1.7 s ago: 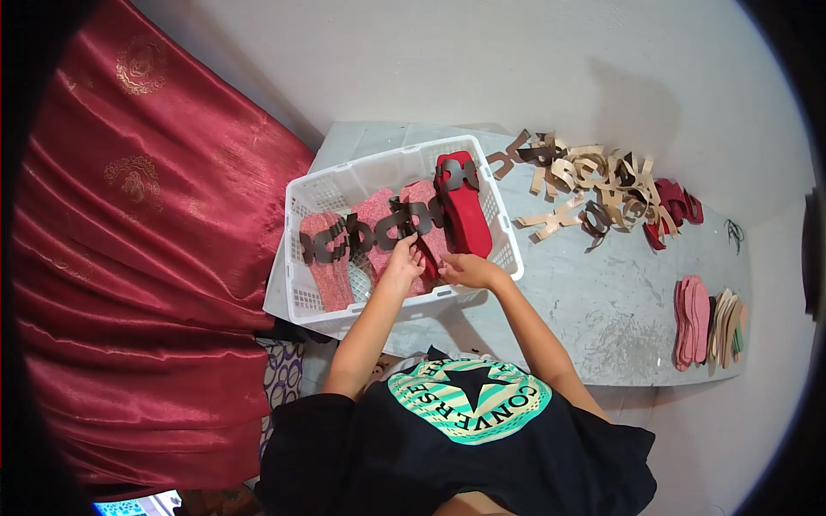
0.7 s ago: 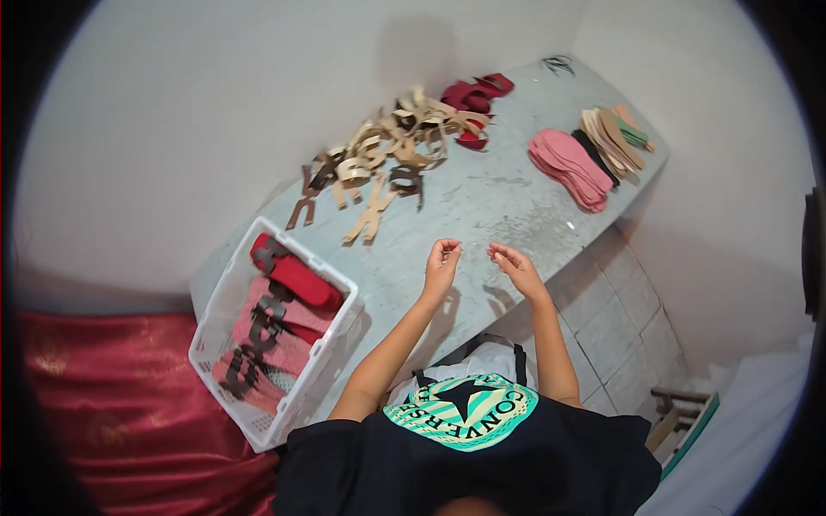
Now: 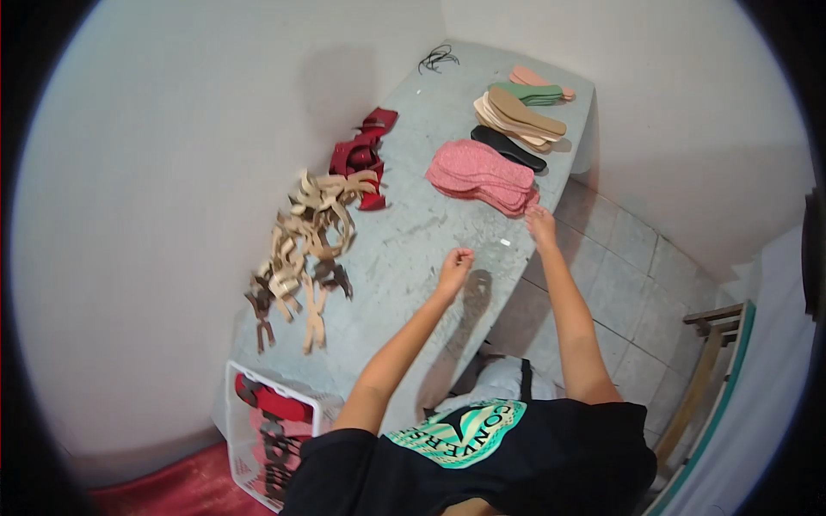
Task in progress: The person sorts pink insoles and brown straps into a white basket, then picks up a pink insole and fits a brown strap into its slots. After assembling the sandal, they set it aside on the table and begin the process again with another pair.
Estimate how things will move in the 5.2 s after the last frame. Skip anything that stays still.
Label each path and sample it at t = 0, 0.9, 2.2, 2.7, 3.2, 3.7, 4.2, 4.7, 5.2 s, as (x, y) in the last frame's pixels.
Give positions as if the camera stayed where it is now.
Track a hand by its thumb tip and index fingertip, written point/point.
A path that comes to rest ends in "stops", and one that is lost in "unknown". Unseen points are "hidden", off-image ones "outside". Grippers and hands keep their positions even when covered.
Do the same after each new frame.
pink speckled insole: hidden (487, 183) (367, 314) (358, 341) (352, 355) (360, 349) (346, 357) (369, 371) (378, 372)
dark brown H-shaped strap: (333, 277) (333, 277) (333, 277) (333, 277) (330, 275) (328, 272) (358, 268) (376, 292) (383, 333)
left hand: (471, 256)/(471, 252) (486, 227)/(486, 227) (375, 314)/(366, 305) (361, 342)/(353, 334) (353, 357)/(349, 348) (357, 348)/(359, 338) (341, 361)/(343, 344) (366, 381)/(367, 353) (375, 385)/(373, 357)
right hand: (527, 206)/(526, 204) (518, 199)/(517, 200) (424, 309)/(419, 304) (374, 300)/(366, 296) (351, 287)/(348, 279) (362, 271)/(349, 264) (368, 256)/(347, 244) (381, 269)/(359, 266) (377, 297)/(368, 306)

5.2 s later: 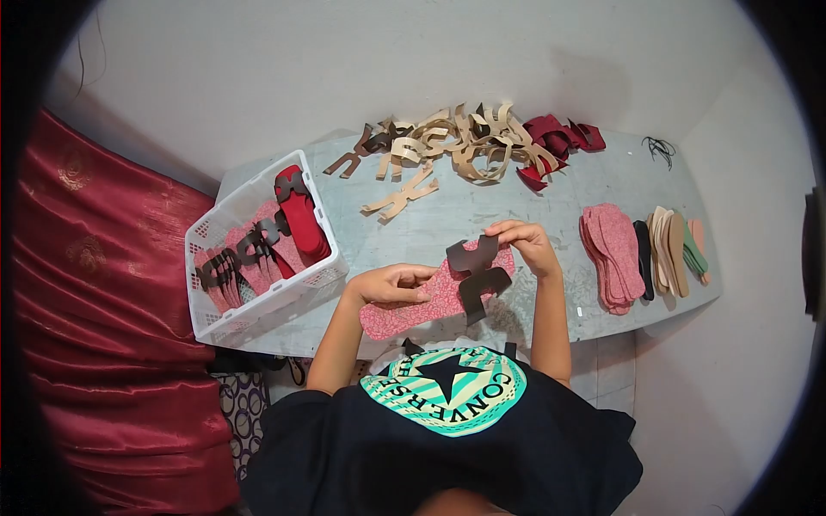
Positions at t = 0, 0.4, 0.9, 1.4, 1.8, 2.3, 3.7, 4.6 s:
pink speckled insole: (436, 292) (438, 270) stops
dark brown H-shaped strap: (478, 271) (466, 238) (446, 225) (448, 233) (444, 236) (445, 237) (440, 241) (437, 240)
left hand: (425, 298)/(445, 277) (428, 278)/(441, 252) (441, 279)/(440, 249) (437, 286)/(443, 254) (398, 237)/(445, 244) (400, 223)/(448, 238) (436, 248)/(440, 240) (437, 244)/(432, 232)
right hand: (506, 242)/(497, 241) (519, 221)/(515, 216) (475, 267)/(480, 230) (478, 275)/(477, 245) (481, 277)/(478, 251) stops

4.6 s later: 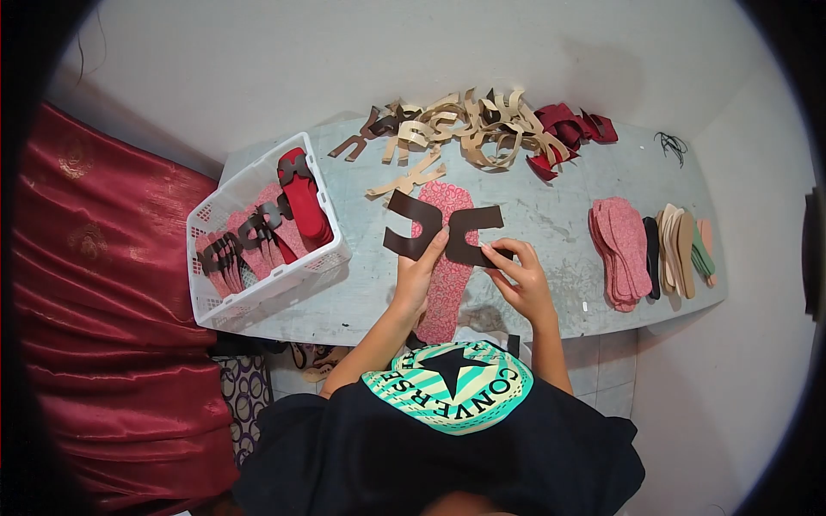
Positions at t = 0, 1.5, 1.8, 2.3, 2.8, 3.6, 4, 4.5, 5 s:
pink speckled insole: (444, 263) (422, 289) stops
dark brown H-shaped strap: (444, 230) (429, 279) stops
left hand: (444, 233)/(439, 221) (450, 313)/(437, 277) (444, 319)/(432, 284) (442, 307)/(431, 282) (440, 303)/(438, 275) (440, 304)/(438, 275) unknown
right hand: (488, 274)/(484, 248) (490, 296)/(486, 283) (489, 298)/(486, 285) (489, 299)/(485, 285) (475, 311)/(475, 288) (460, 302)/(458, 276) (458, 299)/(454, 274) (460, 281)/(448, 265) (453, 276)/(450, 270)

